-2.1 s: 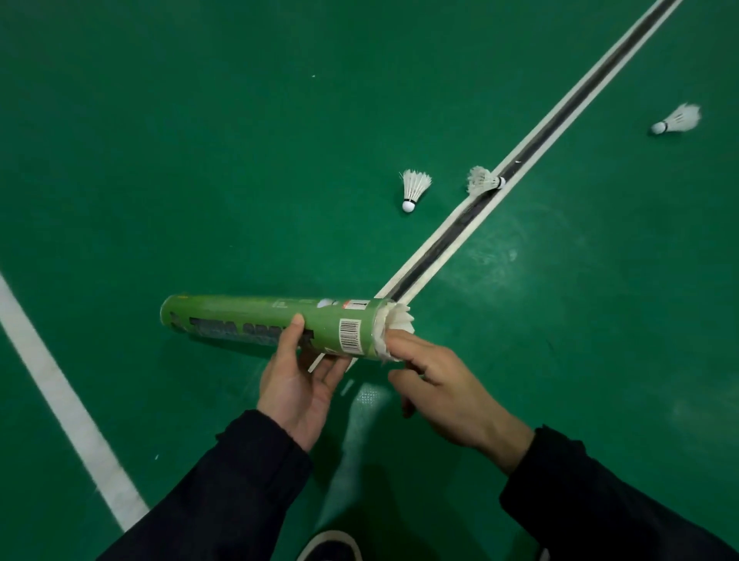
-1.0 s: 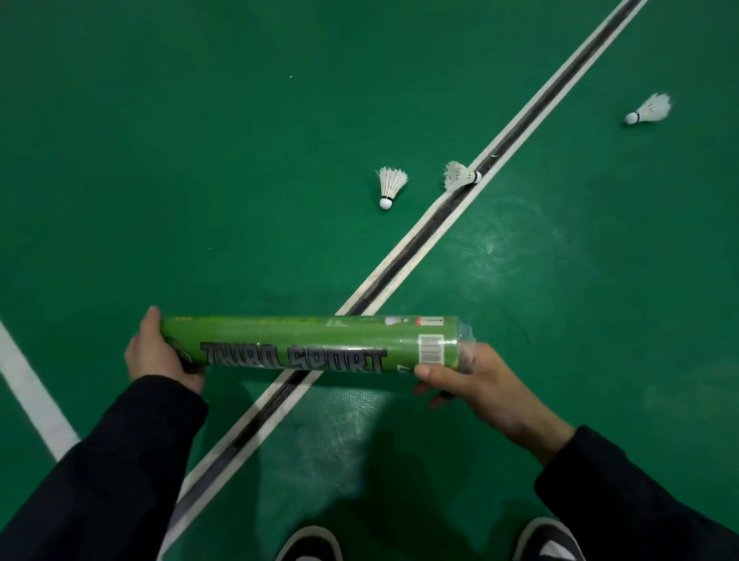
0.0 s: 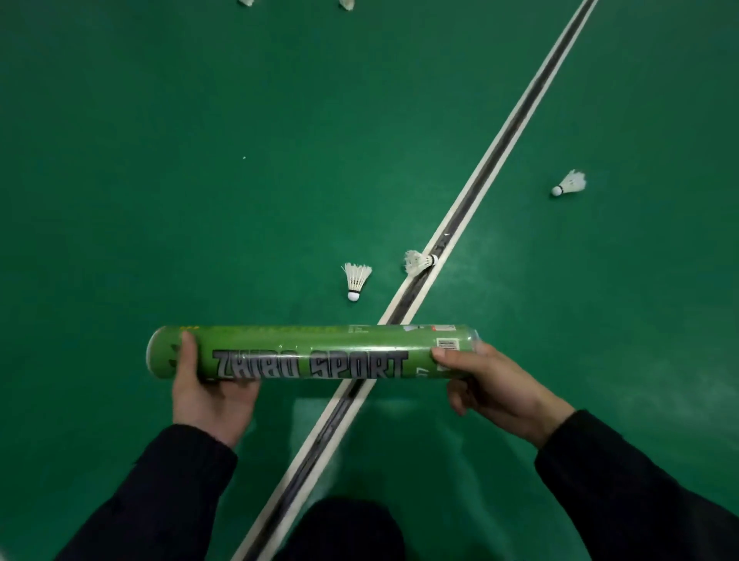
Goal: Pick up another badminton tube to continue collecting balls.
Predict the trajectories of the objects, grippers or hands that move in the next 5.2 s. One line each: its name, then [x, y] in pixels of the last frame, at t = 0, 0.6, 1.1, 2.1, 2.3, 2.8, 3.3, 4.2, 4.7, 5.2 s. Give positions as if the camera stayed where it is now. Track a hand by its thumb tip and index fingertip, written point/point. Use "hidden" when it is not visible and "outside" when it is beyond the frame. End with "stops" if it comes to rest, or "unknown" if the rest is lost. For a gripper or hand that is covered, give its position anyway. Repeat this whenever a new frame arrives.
green shuttlecock tube: [312, 352] [297, 302] [286, 310] [227, 329] [232, 333] [267, 323] [383, 288] [497, 173] [472, 184] [501, 118]
white feather shuttlecock: [356, 280] [356, 280] [356, 280] [356, 280] [351, 279] [378, 301] hidden hidden hidden hidden
white feather shuttlecock: [569, 184] [569, 184] [569, 184] [569, 184] [569, 184] [569, 184] [569, 184] [569, 184] [561, 191] [618, 132]
left hand: [201, 329]/[229, 331] [293, 281]/[290, 296] [268, 292]/[275, 309] [218, 311]/[229, 321] [216, 314]/[220, 326] [245, 307]/[251, 315] [360, 262]/[363, 286] [498, 158]/[491, 174] [478, 171]/[471, 191] [512, 95]/[489, 119]
right hand: [427, 356]/[416, 342] [413, 277]/[410, 274] [408, 274]/[402, 264] [368, 277]/[364, 273] [351, 287]/[355, 255] [375, 308]/[362, 307] [483, 335]/[469, 307] [594, 190]/[585, 187] [565, 193]/[564, 192] [621, 141]/[621, 137]

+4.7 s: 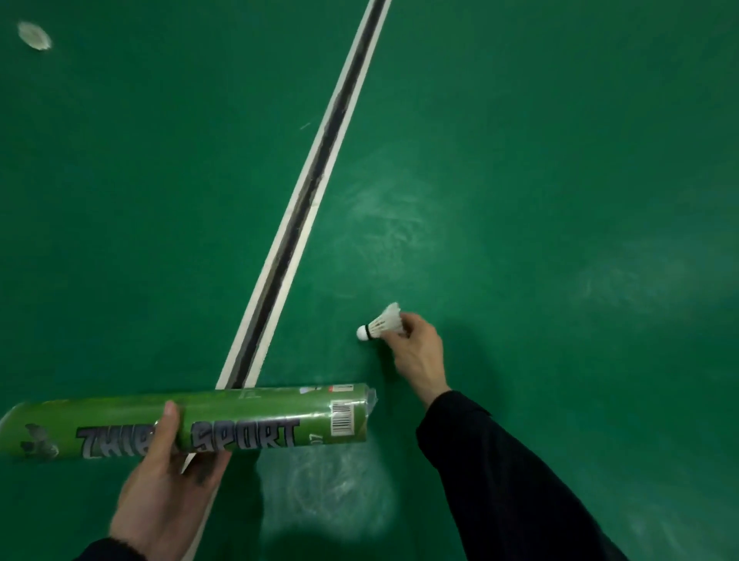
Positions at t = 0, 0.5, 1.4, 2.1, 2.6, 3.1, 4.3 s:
green shuttlecock tube: [185, 423] [139, 338] outside outside outside outside outside
white feather shuttlecock: [382, 325] [386, 310] hidden hidden hidden hidden hidden
white feather shuttlecock: [35, 36] [35, 36] [35, 36] [35, 36] [35, 36] [35, 36] outside
left hand: [177, 409]/[206, 412] [113, 308]/[143, 319] outside outside outside outside outside
right hand: [385, 333]/[389, 321] [396, 329]/[389, 329] outside outside outside outside outside

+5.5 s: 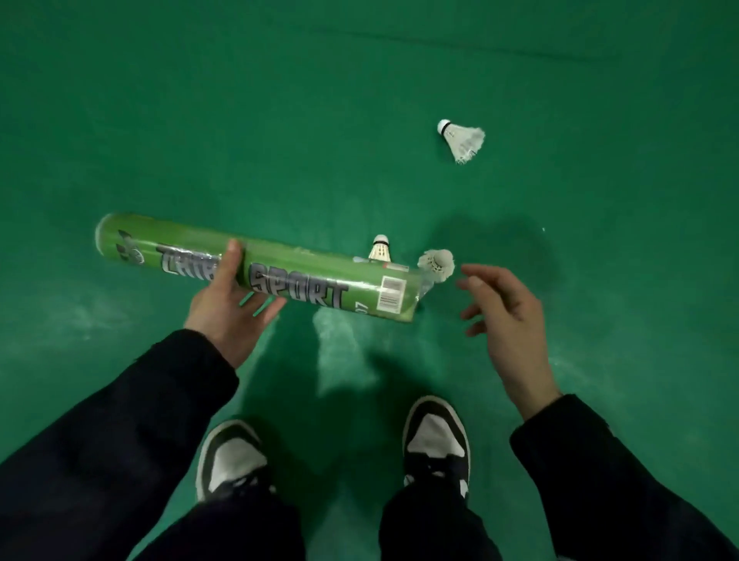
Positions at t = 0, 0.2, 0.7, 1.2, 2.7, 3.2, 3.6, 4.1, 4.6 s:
green shuttlecock tube: [260, 270] [254, 231] [247, 240] [232, 252] [216, 268] [226, 272] [233, 269] [242, 283] [249, 264]
white feather shuttlecock: [436, 265] [433, 265] [417, 226] [386, 207] hidden hidden hidden hidden hidden
white feather shuttlecock: [380, 249] [380, 249] [380, 249] [380, 249] [380, 249] [380, 261] [378, 264] hidden hidden
left hand: [242, 237]/[250, 253] [233, 212]/[247, 220] [201, 220]/[232, 236] [178, 241]/[224, 255] [193, 250]/[212, 260] [197, 256]/[216, 265] [204, 254]/[219, 261] [219, 259]/[228, 266] [229, 245]/[241, 253]
right hand: [471, 279]/[463, 268] [425, 273]/[423, 234] [403, 248]/[412, 212] [361, 230]/[363, 227] [381, 278]/[387, 242] [386, 261]/[372, 259] [375, 260]/[363, 270] [327, 307]/[323, 295] [357, 274]/[354, 279]

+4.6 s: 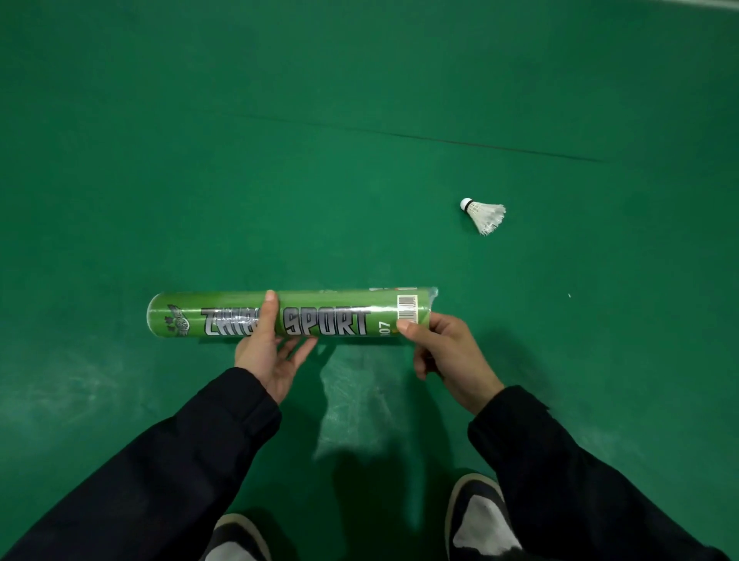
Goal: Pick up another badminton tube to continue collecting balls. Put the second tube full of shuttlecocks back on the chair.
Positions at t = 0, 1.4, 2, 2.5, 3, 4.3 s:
green shuttlecock tube: [291, 313] [314, 270] [296, 287] [326, 300] [314, 298] outside
white feather shuttlecock: [483, 215] [452, 267] hidden hidden hidden hidden
left hand: [274, 293]/[276, 306] [303, 245]/[302, 261] [270, 264]/[283, 280] [178, 277]/[194, 287] [178, 304]/[186, 311] outside
right hand: [402, 325]/[397, 331] [447, 285]/[456, 260] [387, 293]/[387, 296] [419, 291]/[414, 296] [413, 298]/[412, 273] unknown

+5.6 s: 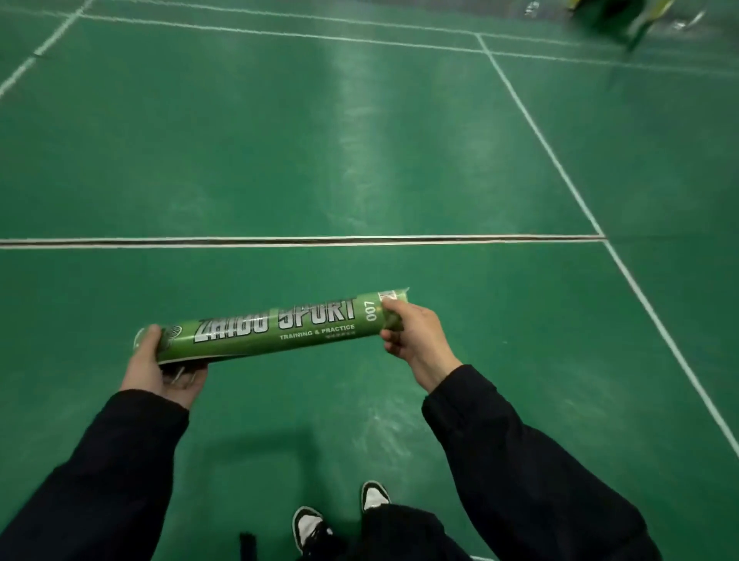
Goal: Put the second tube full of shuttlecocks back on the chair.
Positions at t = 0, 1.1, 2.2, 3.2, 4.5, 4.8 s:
green shuttlecock tube: [274, 326] [735, 466] hidden hidden hidden hidden
left hand: [167, 326]/[179, 342] [609, 364]/[596, 367] outside unknown
right hand: [383, 302]/[376, 310] outside unknown

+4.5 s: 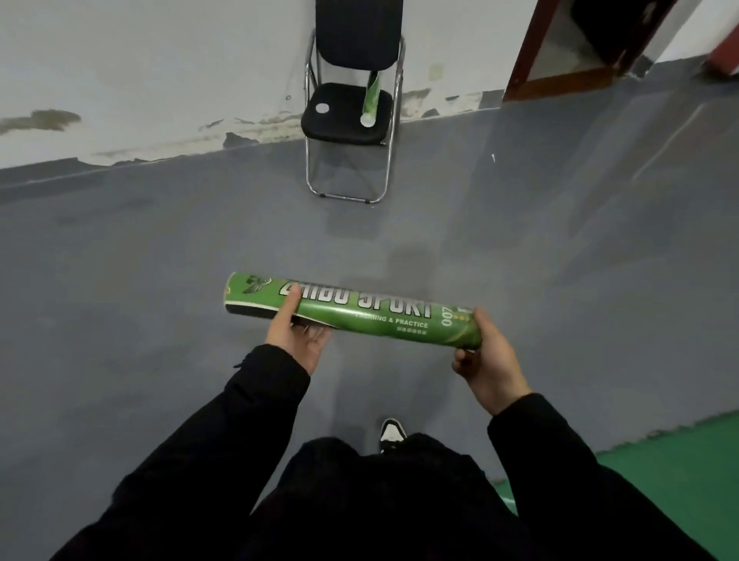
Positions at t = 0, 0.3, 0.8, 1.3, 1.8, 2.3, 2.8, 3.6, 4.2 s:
green shuttlecock tube: [352, 311] [348, 199] [353, 86] [300, 65] [275, 91] [277, 104] [281, 95] [290, 91] [293, 89]
round white tube lid: [322, 108] [322, 108] [322, 108] [322, 108] [322, 108] [323, 107] [320, 70] [320, 59] [325, 58]
left hand: [302, 287]/[316, 295] [354, 192]/[353, 203] [354, 76]/[356, 85] [298, 52]/[303, 70] [275, 80]/[278, 98] [275, 97]/[279, 109] [276, 89]/[282, 99] [283, 82]/[289, 97] [286, 80]/[293, 95]
right hand: [471, 310]/[454, 319] [436, 181]/[426, 193] [427, 68]/[419, 75] [360, 33]/[355, 40] [324, 80]/[326, 83] [321, 109]/[324, 106] [321, 76]/[314, 68] [324, 59]/[322, 63] [324, 59]/[324, 61]

